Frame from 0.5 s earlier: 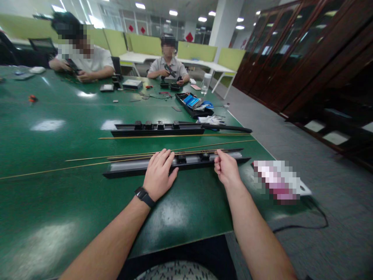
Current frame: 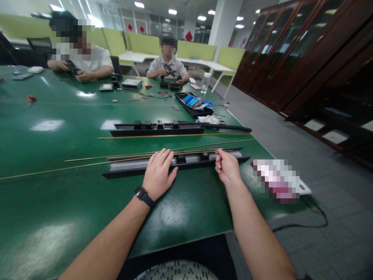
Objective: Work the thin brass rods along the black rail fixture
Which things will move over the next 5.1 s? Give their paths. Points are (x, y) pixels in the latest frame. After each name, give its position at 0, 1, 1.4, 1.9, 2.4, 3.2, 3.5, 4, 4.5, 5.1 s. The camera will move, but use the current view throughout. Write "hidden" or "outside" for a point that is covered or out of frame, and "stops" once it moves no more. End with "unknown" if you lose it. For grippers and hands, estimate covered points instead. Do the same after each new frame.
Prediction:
long thin brass rod: (118, 160) (121, 160) (124, 159) (128, 159) (131, 158) (136, 159) (137, 159) (141, 158) (145, 158) (149, 158)

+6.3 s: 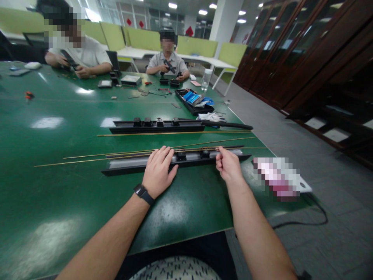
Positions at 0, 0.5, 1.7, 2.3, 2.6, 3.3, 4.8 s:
long thin brass rod: (154, 155) (157, 154) (161, 154) (165, 153) (168, 153) (172, 152) (183, 149)

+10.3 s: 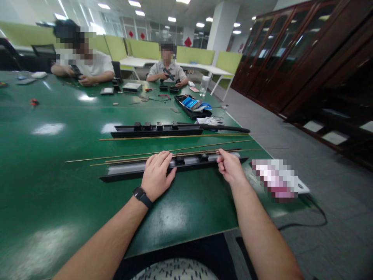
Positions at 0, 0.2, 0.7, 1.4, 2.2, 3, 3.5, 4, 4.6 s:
long thin brass rod: (189, 154) (193, 154) (198, 154) (200, 154) (202, 154) (203, 154) (204, 154) (206, 153) (207, 153)

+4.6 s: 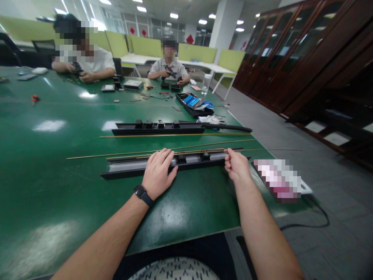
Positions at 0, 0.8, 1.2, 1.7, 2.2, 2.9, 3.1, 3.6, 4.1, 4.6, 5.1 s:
long thin brass rod: (209, 152) (212, 151) (214, 152) (216, 152) (218, 152) (218, 152) (213, 152) (210, 152) (206, 152) (200, 152) (198, 152)

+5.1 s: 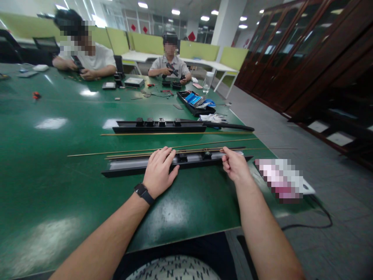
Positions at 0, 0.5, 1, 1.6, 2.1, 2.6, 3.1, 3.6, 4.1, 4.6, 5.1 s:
long thin brass rod: (199, 151) (195, 151) (189, 152) (180, 153) (176, 153) (172, 153) (165, 154) (160, 155) (156, 155) (152, 156) (145, 156)

